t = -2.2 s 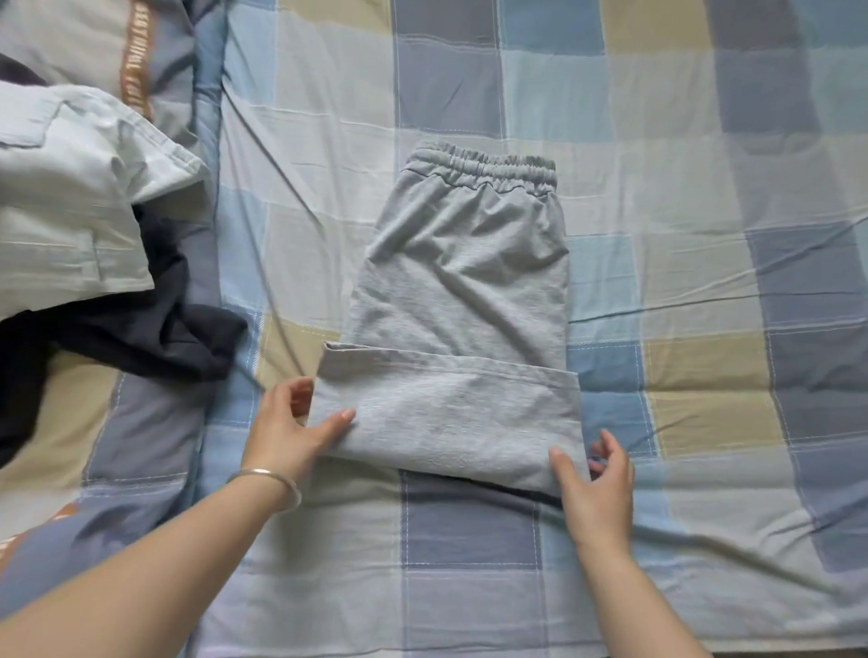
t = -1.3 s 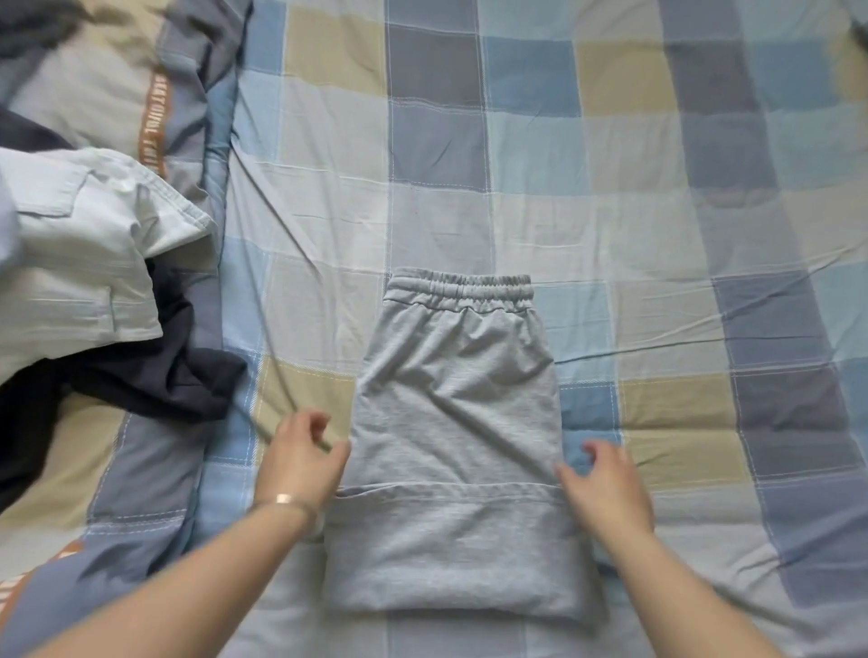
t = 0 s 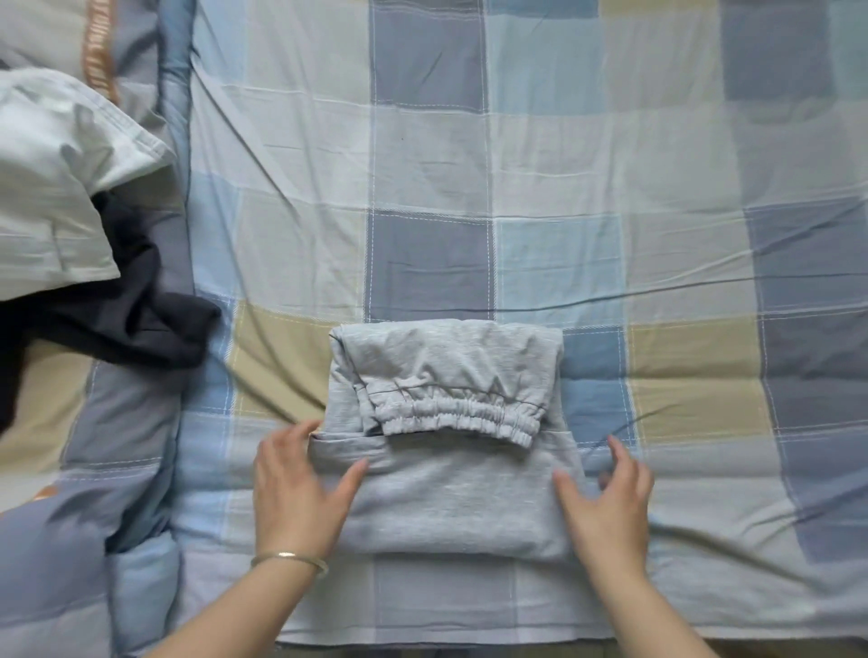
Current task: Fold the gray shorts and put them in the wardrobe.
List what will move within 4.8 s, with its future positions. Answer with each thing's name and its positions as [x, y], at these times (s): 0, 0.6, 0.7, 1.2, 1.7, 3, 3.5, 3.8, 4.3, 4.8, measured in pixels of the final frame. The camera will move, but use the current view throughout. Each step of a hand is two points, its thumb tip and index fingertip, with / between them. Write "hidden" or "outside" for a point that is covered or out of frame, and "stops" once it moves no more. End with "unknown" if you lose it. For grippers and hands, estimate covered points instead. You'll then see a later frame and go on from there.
gray elastic-waist shorts: [448, 445] [455, 414] [468, 389] [451, 411] [451, 410] hidden hidden hidden hidden hidden
left hand: [359, 457]/[317, 427] [334, 397]/[352, 409] [353, 332]/[383, 335] [438, 427]/[422, 373] [385, 388]/[370, 390] unknown
right hand: [555, 473]/[592, 444] [600, 409]/[590, 430] [594, 342]/[565, 355] [474, 396]/[506, 373] [523, 399]/[529, 412] unknown

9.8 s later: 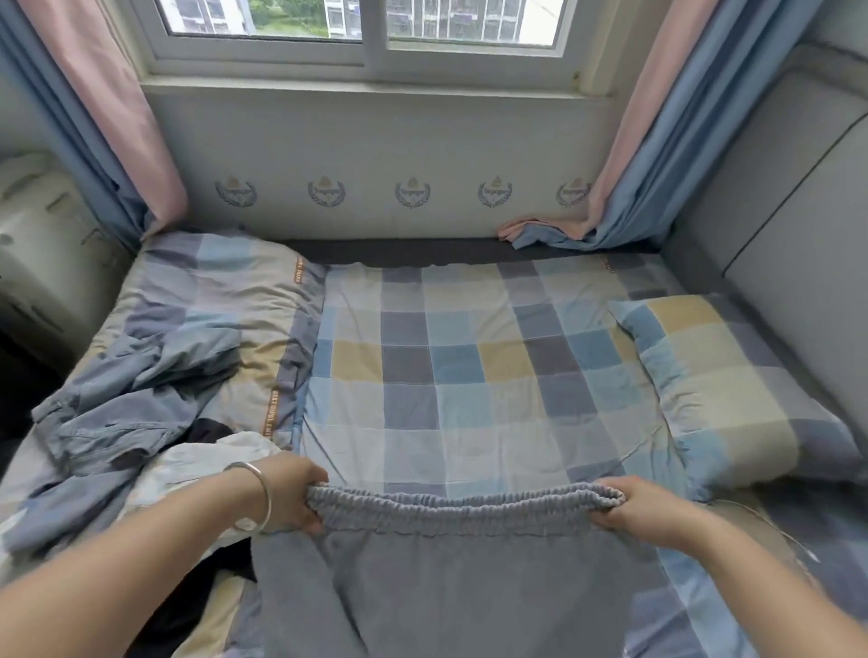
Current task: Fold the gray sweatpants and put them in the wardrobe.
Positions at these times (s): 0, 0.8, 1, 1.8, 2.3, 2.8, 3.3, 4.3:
light gray drawstring sweatpants: [461, 577] [444, 450] [439, 492] [446, 530] [449, 537] [445, 515] [443, 503] [444, 520]
left hand: [323, 526]/[318, 502] [374, 539]/[386, 524] [379, 653]/[383, 621] [376, 651]/[387, 641] [350, 517]/[349, 525] [347, 451]/[351, 456] [336, 437]/[340, 441] [458, 430]/[443, 424]
right hand: [592, 520]/[584, 519] [572, 531]/[555, 512] [533, 598]/[538, 576] [544, 640]/outside [499, 516]/[495, 511] [419, 434]/[424, 437] [433, 419]/[433, 421] [524, 451]/[539, 460]

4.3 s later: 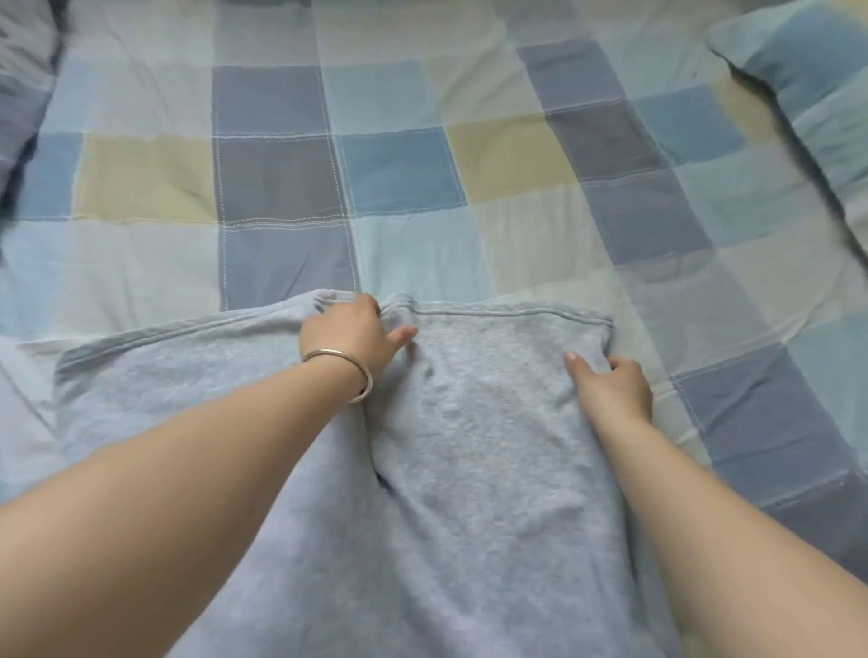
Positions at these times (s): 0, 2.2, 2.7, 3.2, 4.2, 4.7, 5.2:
light gray drawstring sweatpants: [393, 522] hidden hidden hidden outside [276, 623] [290, 651]

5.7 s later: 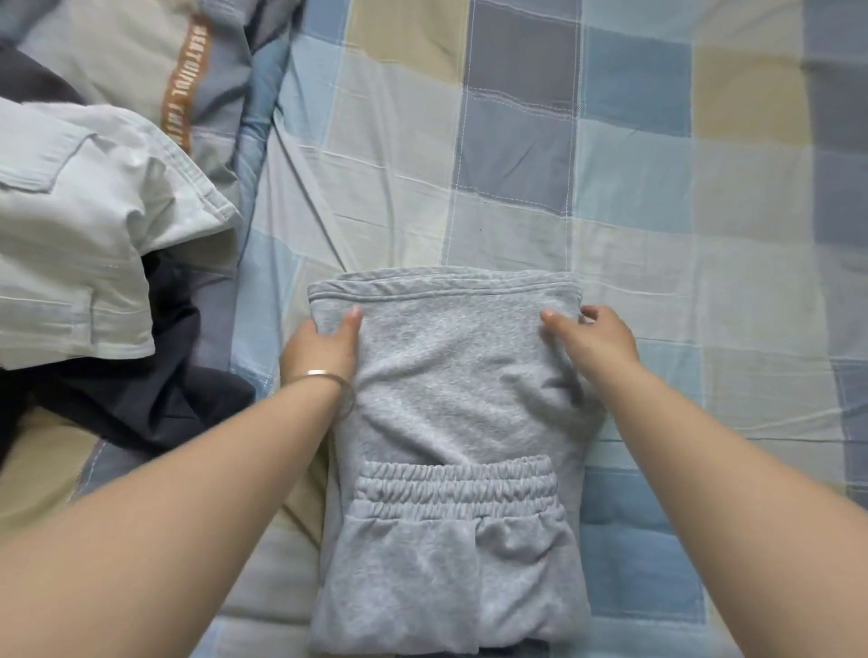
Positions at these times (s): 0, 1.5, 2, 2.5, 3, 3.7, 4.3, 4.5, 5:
light gray drawstring sweatpants: [454, 459] [493, 594] [477, 577] [481, 585] [490, 590] hidden hidden hidden hidden
left hand: [351, 304]/[329, 323] [346, 599]/[339, 594] [307, 421]/[321, 443] [313, 511]/[312, 542] [381, 516]/[366, 501] unknown
right hand: [544, 308]/[566, 314] [632, 604]/[612, 604] [615, 471]/[609, 491] [589, 540]/[579, 550] [553, 562]/[553, 536] unknown

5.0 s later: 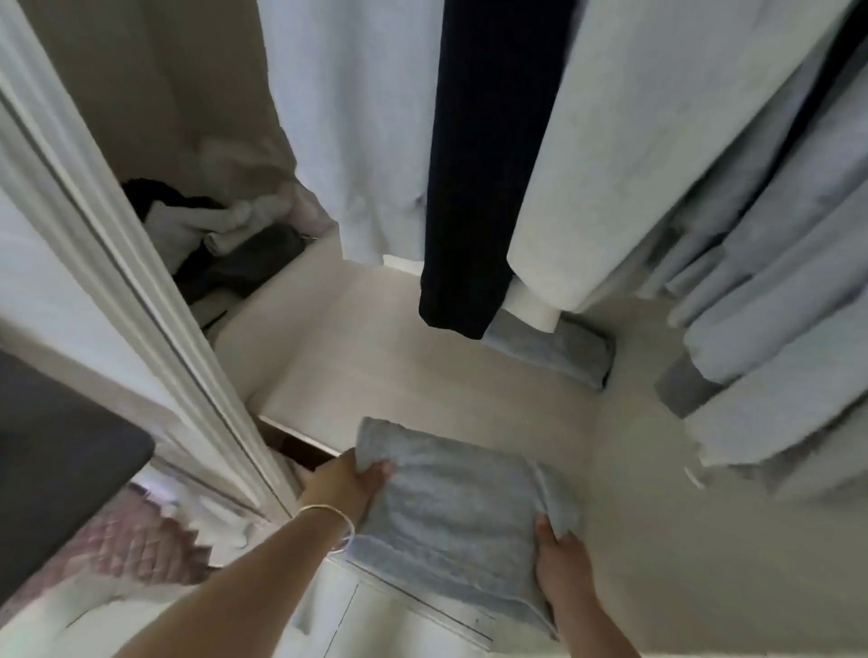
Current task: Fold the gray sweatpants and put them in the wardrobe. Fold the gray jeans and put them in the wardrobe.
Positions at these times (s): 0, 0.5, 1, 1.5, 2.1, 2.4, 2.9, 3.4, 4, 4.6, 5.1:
light gray drawstring sweatpants: [458, 518] [485, 450] [504, 418] [527, 389] [541, 454] hidden hidden hidden hidden hidden hidden
left hand: [392, 453]/[372, 459] [428, 413]/[416, 410] [468, 450]/[467, 426] [499, 409]/[502, 381] [131, 591]/[165, 549] unknown
right hand: [539, 510]/[544, 523] [552, 462]/[571, 481] [496, 474]/[514, 451] [528, 430]/[547, 401] [184, 591]/[172, 580] unknown

